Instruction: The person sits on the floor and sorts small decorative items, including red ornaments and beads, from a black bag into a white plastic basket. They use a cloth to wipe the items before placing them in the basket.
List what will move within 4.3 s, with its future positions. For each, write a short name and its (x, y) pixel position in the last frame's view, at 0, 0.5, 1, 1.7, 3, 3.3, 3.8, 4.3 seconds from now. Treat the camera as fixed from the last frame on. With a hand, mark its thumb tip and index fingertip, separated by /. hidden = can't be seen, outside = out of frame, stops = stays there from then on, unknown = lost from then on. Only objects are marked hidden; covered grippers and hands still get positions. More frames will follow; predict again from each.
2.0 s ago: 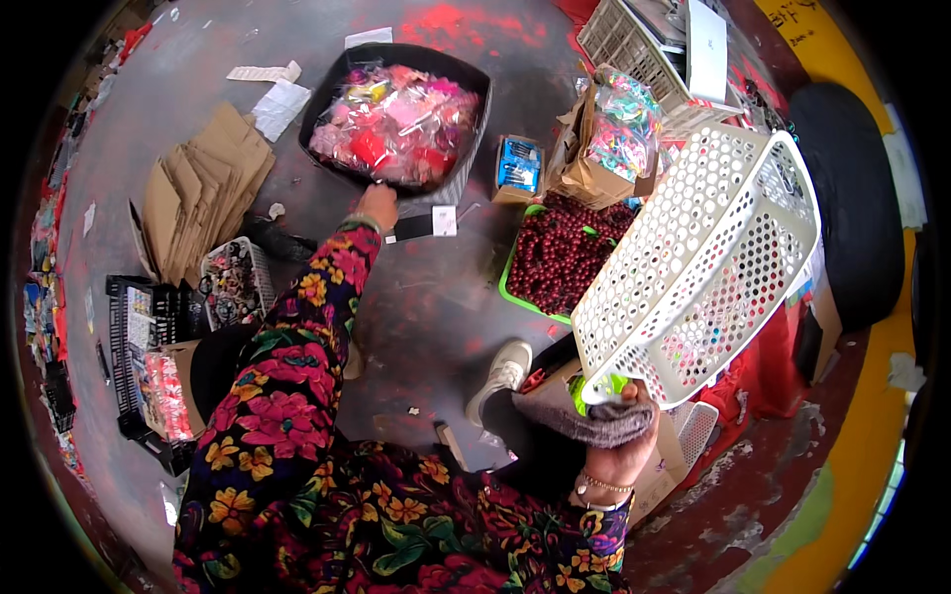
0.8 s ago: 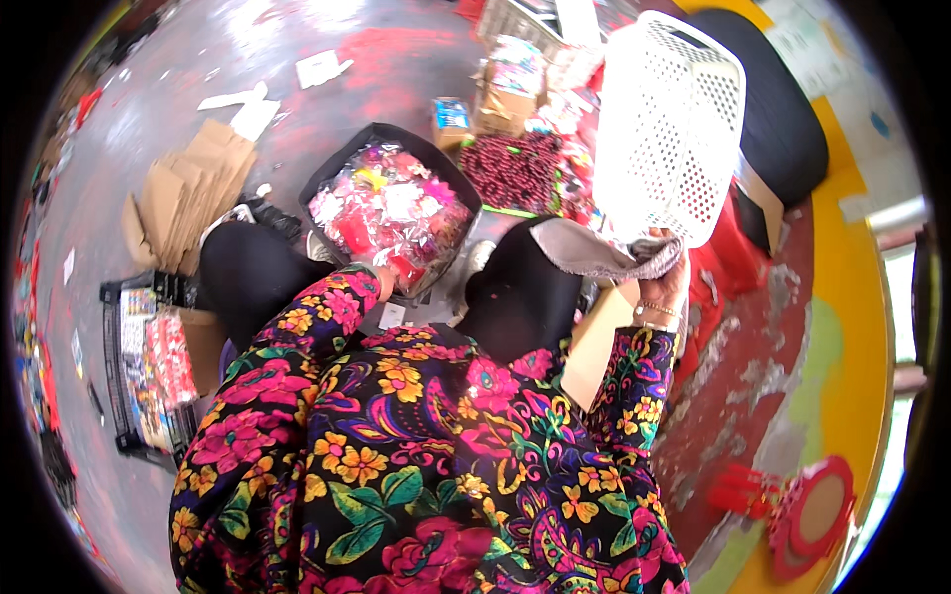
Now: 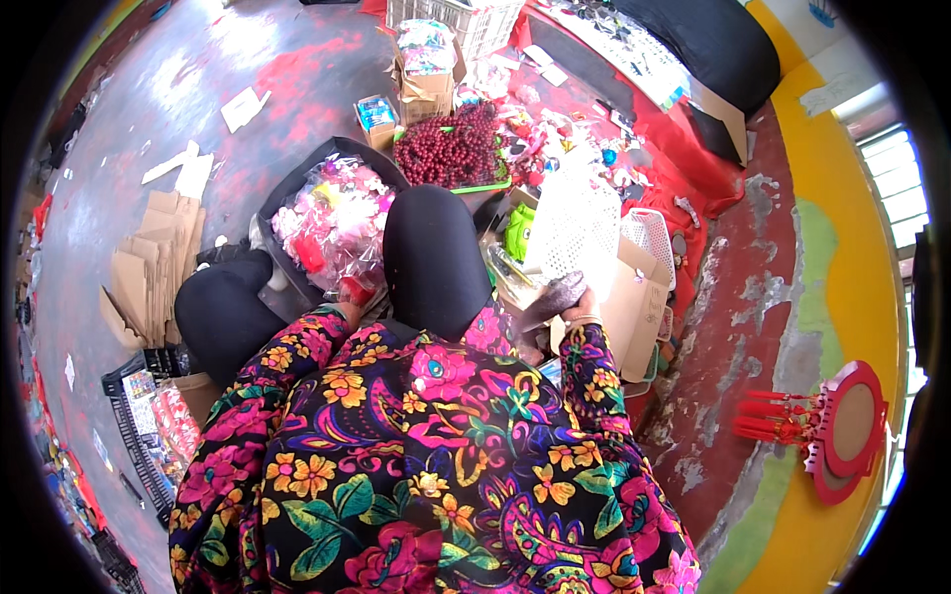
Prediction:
black fabric bin of packaged ornaments: (333, 226) (341, 206) (329, 202) (309, 213) stops
white perforated plastic basket: (576, 230) (545, 239) (522, 234) (535, 222) stops
mauve wiping cloth: (551, 300) (516, 299) (490, 290) (537, 314) (557, 293) (562, 173) (393, 247) (435, 186)
pale pink ornament in clear packet: hidden hidden hidden (353, 222) (369, 209) (370, 166) (410, 183) (418, 237)
left hand: (360, 317)/(362, 311) (371, 318)/(376, 310) (353, 329)/(358, 326) (339, 246)/(337, 248) (353, 204)/(360, 205) (352, 159)/(372, 144) (412, 221)/(415, 179) (429, 225)/(435, 191)
right hand: (580, 274)/(564, 267) (538, 280)/(521, 280) (491, 306)/(495, 291) (540, 301)/(529, 295) (584, 274)/(578, 274) (617, 168)/(610, 153) (401, 248)/(399, 187) (453, 167)/(456, 139)

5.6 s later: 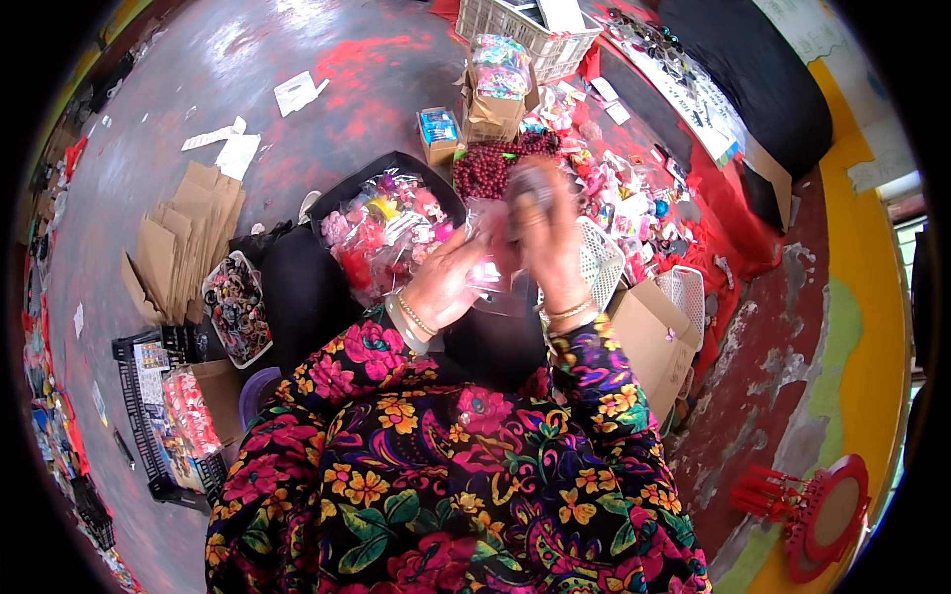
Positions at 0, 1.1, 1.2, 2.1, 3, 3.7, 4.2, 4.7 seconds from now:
mauve wiping cloth: (528, 196) (481, 239) (479, 240) (541, 232) (506, 225) (485, 337) (512, 287) (514, 324)
pale pink ornament in clear packet: (496, 255) (471, 195) (482, 194) (473, 249) (469, 273) (454, 205) (565, 209) (573, 279)
left hand: (478, 241)/(494, 223) (461, 228)/(477, 203) (451, 216)/(482, 201) (441, 226)/(484, 196) (465, 236)/(495, 208) (410, 193)/(443, 175) (501, 312)/(507, 269) (484, 342)/(510, 311)
right hand: (525, 198)/(537, 161) (486, 269)/(493, 218) (482, 282)/(488, 225) (554, 231)/(553, 203) (519, 226)/(519, 192) (513, 269)/(486, 269) (564, 245)/(555, 235) (573, 286)/(571, 285)

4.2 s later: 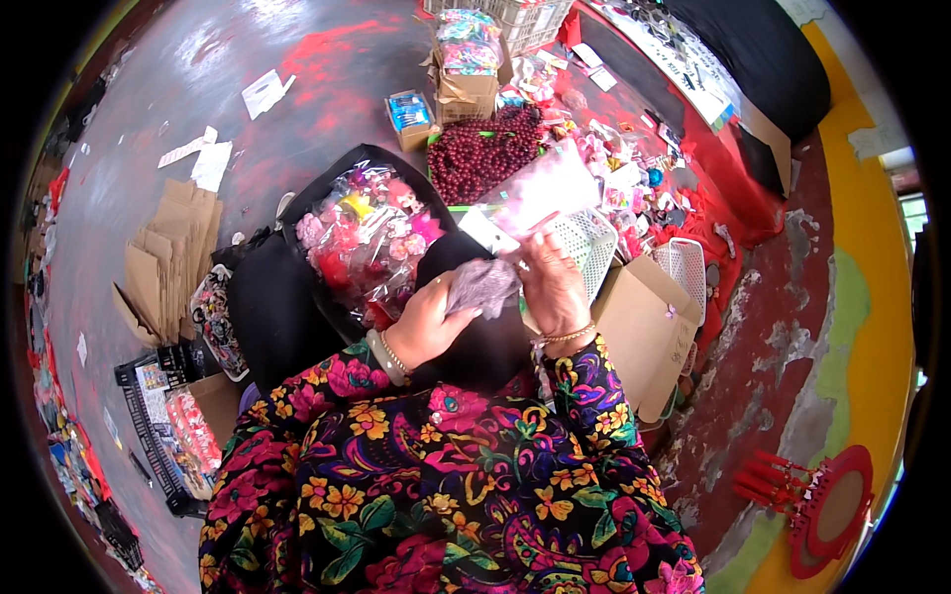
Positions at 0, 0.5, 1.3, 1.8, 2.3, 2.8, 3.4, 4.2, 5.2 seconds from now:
mauve wiping cloth: (483, 287) (492, 323) (491, 327) (498, 321) (490, 326) (486, 304) (436, 258) (423, 274) (413, 315)
pale pink ornament in clear packet: (535, 196) (564, 257) (553, 256) (566, 266) (550, 262) hidden hidden hidden hidden
left hand: (474, 314)/(476, 268) (461, 344)/(485, 311) (457, 333)/(481, 318) (471, 347)/(485, 312) (452, 331)/(480, 315) (465, 321)/(477, 279) (414, 311)/(416, 255) (434, 331)/(454, 303) (388, 322)/(400, 313)
right hand: (537, 236)/(527, 225) (565, 264)/(562, 263) (562, 254)/(556, 262) (564, 264)/(560, 256) (544, 266)/(541, 265) (561, 228)/(551, 225) (477, 254)/(456, 217) (424, 270)/(404, 255) (399, 305)/(377, 280)

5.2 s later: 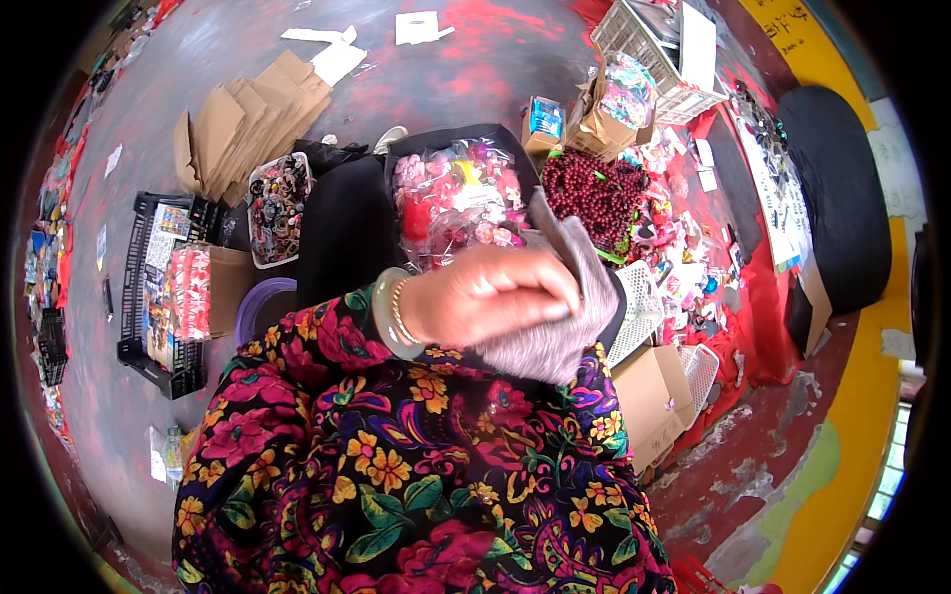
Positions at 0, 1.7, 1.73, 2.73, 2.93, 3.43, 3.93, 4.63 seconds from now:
mauve wiping cloth: (562, 307) (589, 246) (594, 247) (592, 258) (581, 286) (533, 292) (546, 278) (560, 275)
red ornament in clear packet: (416, 215) (464, 200) (469, 213) (511, 271) (505, 241) (495, 254) (504, 261) (503, 225)
left hand: (556, 304)/(571, 302) (450, 194)/(457, 190) (455, 198)/(463, 194) (514, 262)/(533, 241) (494, 220)/(516, 217) (489, 217)/(529, 216) (503, 238)/(536, 237) (478, 210)/(488, 194)
right hand: (539, 291)/(525, 258) (597, 243)/(597, 215) (603, 241)/(597, 212) (604, 234)/(594, 223) (554, 259)/(563, 226) (504, 255)/(513, 221) (521, 240)/(528, 206) (563, 229)/(532, 217)

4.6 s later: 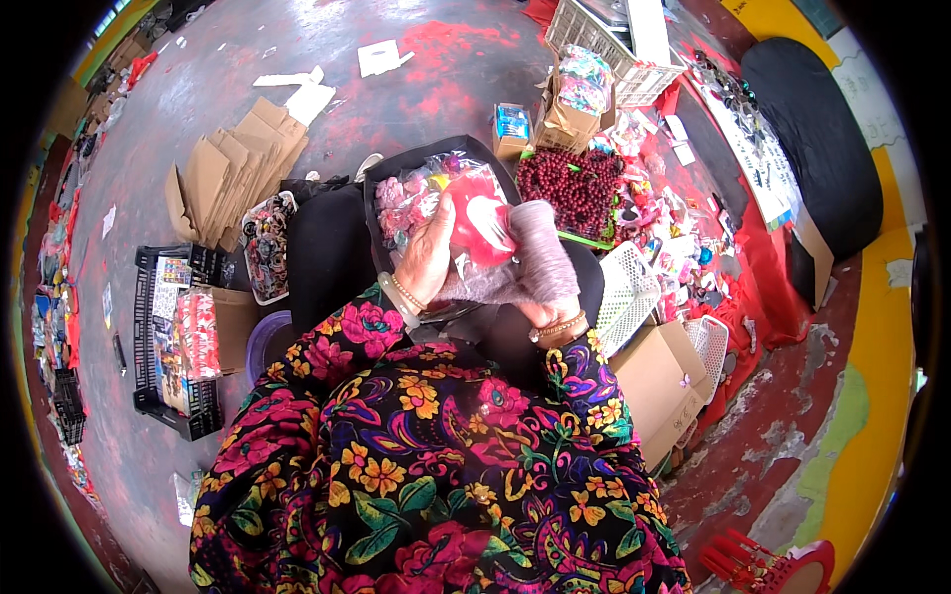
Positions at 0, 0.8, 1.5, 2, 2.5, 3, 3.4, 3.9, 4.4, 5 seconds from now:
mauve wiping cloth: (538, 258) (491, 276) (494, 280) (543, 250) (517, 271) (529, 258) (527, 285) (518, 266) (462, 259) (403, 253)
red ornament in clear packet: (478, 223) (470, 200) (469, 201) (488, 245) (453, 213) (458, 227) (477, 274) (455, 240) (513, 250) (628, 308)
left hand: (449, 210)/(459, 196) (442, 193)/(493, 194) (442, 204)/(490, 202) (462, 215)/(503, 210) (424, 202)/(461, 188) (424, 193)/(472, 188) (464, 231)/(499, 242) (436, 199)/(474, 201) (469, 210)/(515, 210) (347, 213)/(360, 234)
right hand: (533, 215)/(502, 209) (460, 256)/(463, 230) (462, 258)/(462, 228) (514, 218)/(512, 196) (485, 240)/(485, 223) (500, 244)/(500, 235) (487, 303)/(497, 286) (518, 287)/(515, 263) (552, 273)/(544, 263) (632, 321)/(630, 317)

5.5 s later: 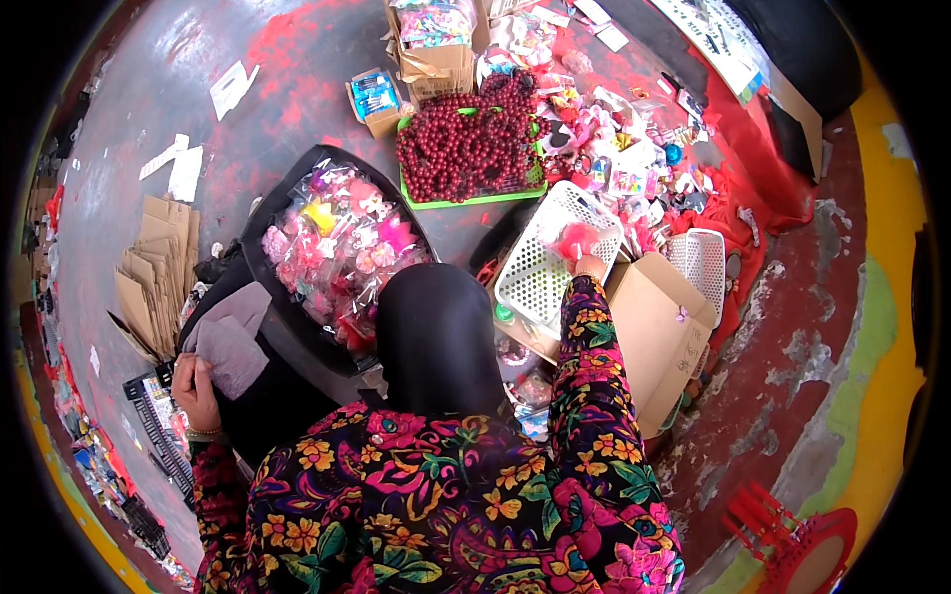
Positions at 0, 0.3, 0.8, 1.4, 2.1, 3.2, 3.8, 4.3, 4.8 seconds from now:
mauve wiping cloth: (230, 339) (232, 337) (232, 338) (230, 337) (234, 340) (281, 415) (308, 394) (279, 426) (279, 427)
left hand: (200, 360)/(204, 369) (201, 359)/(204, 367) (202, 360)/(205, 367) (202, 358)/(205, 368) (198, 359)/(204, 361) (274, 429)/(264, 431) (319, 399)/(314, 399) (275, 432)/(272, 420) (273, 430)/(272, 420)
right hand: (575, 266)/(582, 268) (583, 255)/(590, 260) (559, 255)/(578, 238) (549, 249)/(550, 248) (556, 231)/(563, 212) (402, 231)/(393, 223) (412, 235)/(404, 226) (395, 231)/(386, 223) (395, 237)/(384, 228)

